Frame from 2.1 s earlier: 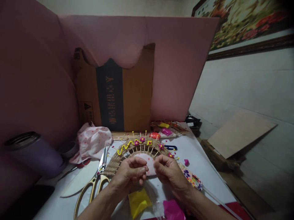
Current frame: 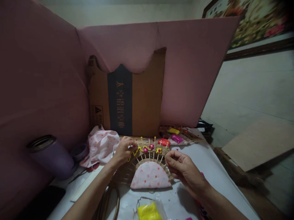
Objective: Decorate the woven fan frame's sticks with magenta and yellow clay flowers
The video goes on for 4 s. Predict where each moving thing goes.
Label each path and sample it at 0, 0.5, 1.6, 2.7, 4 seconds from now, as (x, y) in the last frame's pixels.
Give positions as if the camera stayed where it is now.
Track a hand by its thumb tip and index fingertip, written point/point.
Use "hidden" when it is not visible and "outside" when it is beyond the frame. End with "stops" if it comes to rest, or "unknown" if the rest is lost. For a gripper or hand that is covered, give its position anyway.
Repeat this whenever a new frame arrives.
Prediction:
left hand: (136, 147)/(137, 149) (136, 147)/(138, 150) (128, 159)/(128, 154) (125, 159)/(125, 154) (134, 161)/(137, 158)
right hand: (167, 156)/(169, 161) (168, 155)/(171, 160) (141, 148)/(137, 149) (143, 149)/(136, 151) (147, 157)/(144, 155)

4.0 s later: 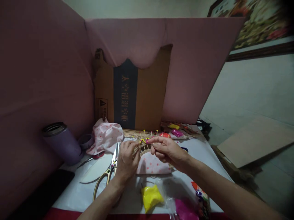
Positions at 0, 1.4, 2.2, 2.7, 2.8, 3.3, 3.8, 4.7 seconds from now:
small magenta clay piece: (148, 141) (163, 162) (159, 163) (162, 165) (162, 165) (161, 161) (163, 158) (170, 161)
left hand: (139, 149)/(141, 146) (159, 164)/(159, 168) (156, 159)/(156, 166) (154, 156)/(152, 165) (153, 156)/(151, 164) (154, 159)/(153, 157) (143, 145)/(141, 145) (138, 139)/(139, 140)
right hand: (152, 144)/(149, 144) (162, 167)/(162, 166) (163, 165)/(156, 156) (159, 167)/(160, 167) (158, 168)/(161, 169) (160, 163)/(161, 164) (163, 160)/(162, 162) (170, 161)/(169, 164)

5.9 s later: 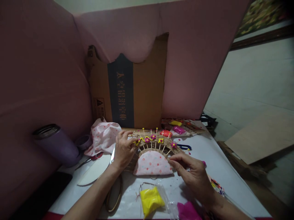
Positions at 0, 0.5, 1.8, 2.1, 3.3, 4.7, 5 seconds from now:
small magenta clay piece: (170, 159) (170, 160) (171, 160) (170, 161) (165, 171) (169, 164) (169, 163)
left hand: (131, 142)/(139, 139) (131, 143)/(139, 139) (134, 142)/(140, 138) (135, 142)/(141, 139) (166, 165)/(162, 174) (164, 167)/(160, 167) (159, 159)/(155, 162)
right hand: (171, 161)/(170, 164) (171, 162)/(170, 164) (171, 162)/(170, 164) (171, 162)/(169, 162) (168, 172)/(166, 175) (170, 166)/(168, 168) (171, 165)/(169, 168)

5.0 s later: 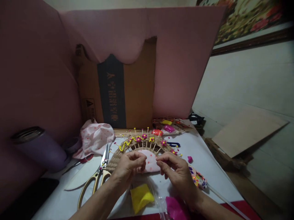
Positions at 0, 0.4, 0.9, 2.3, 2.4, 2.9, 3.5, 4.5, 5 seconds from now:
left hand: (148, 157)/(145, 160) (130, 144)/(127, 147) (128, 143)/(126, 144) (128, 141)/(129, 143) (127, 142)/(129, 143) (126, 142)/(130, 141) (124, 144)/(129, 142) (125, 144)/(130, 141) (127, 147)/(133, 142)

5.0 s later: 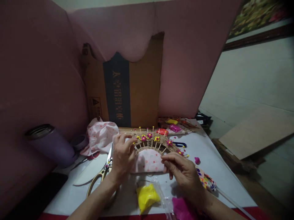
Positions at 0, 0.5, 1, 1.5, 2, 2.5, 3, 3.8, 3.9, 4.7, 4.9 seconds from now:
small magenta clay piece: (163, 159) (162, 169) (161, 170) (160, 170) (165, 161) (165, 159) (163, 160) (149, 149) (147, 151) (142, 142) (138, 139)
left hand: (133, 145)/(139, 141) (164, 167)/(164, 176) (161, 167)/(159, 174) (161, 167)/(158, 175) (152, 155)/(151, 168) (152, 154)/(150, 166) (148, 152)/(147, 162) (148, 153)/(148, 159) (147, 152)/(146, 158) (128, 139)/(131, 143) (125, 140)/(126, 137)
right hand: (166, 162)/(162, 160) (164, 170)/(161, 169) (163, 171)/(160, 172) (162, 171)/(159, 174) (164, 162)/(164, 162) (165, 160)/(163, 160) (164, 163)/(163, 164) (152, 152)/(149, 152) (149, 153)/(146, 154) (143, 144)/(142, 146) (140, 141)/(138, 142)

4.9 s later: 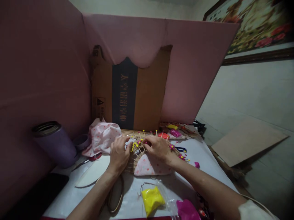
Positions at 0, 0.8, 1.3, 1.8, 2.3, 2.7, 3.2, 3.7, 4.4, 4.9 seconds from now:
small magenta clay piece: (144, 142) (141, 142) (145, 146) (150, 151) (151, 152) (154, 146) (150, 147) (145, 148) (144, 151) (143, 141)
left hand: (131, 142)/(131, 138) (136, 147)/(135, 140) (135, 147)/(135, 140) (149, 154)/(153, 152) (152, 155)/(152, 157) (147, 147)/(147, 152) (147, 148)/(143, 150) (142, 142)/(142, 150) (145, 145)/(144, 153) (134, 144)/(134, 136)
right hand: (145, 143)/(144, 144) (141, 143)/(141, 144) (150, 140)/(148, 139) (150, 157)/(150, 143) (151, 153)/(153, 153) (154, 147)/(154, 148) (155, 150)/(151, 147) (148, 148)/(145, 150) (144, 154)/(143, 153) (145, 143)/(144, 144)

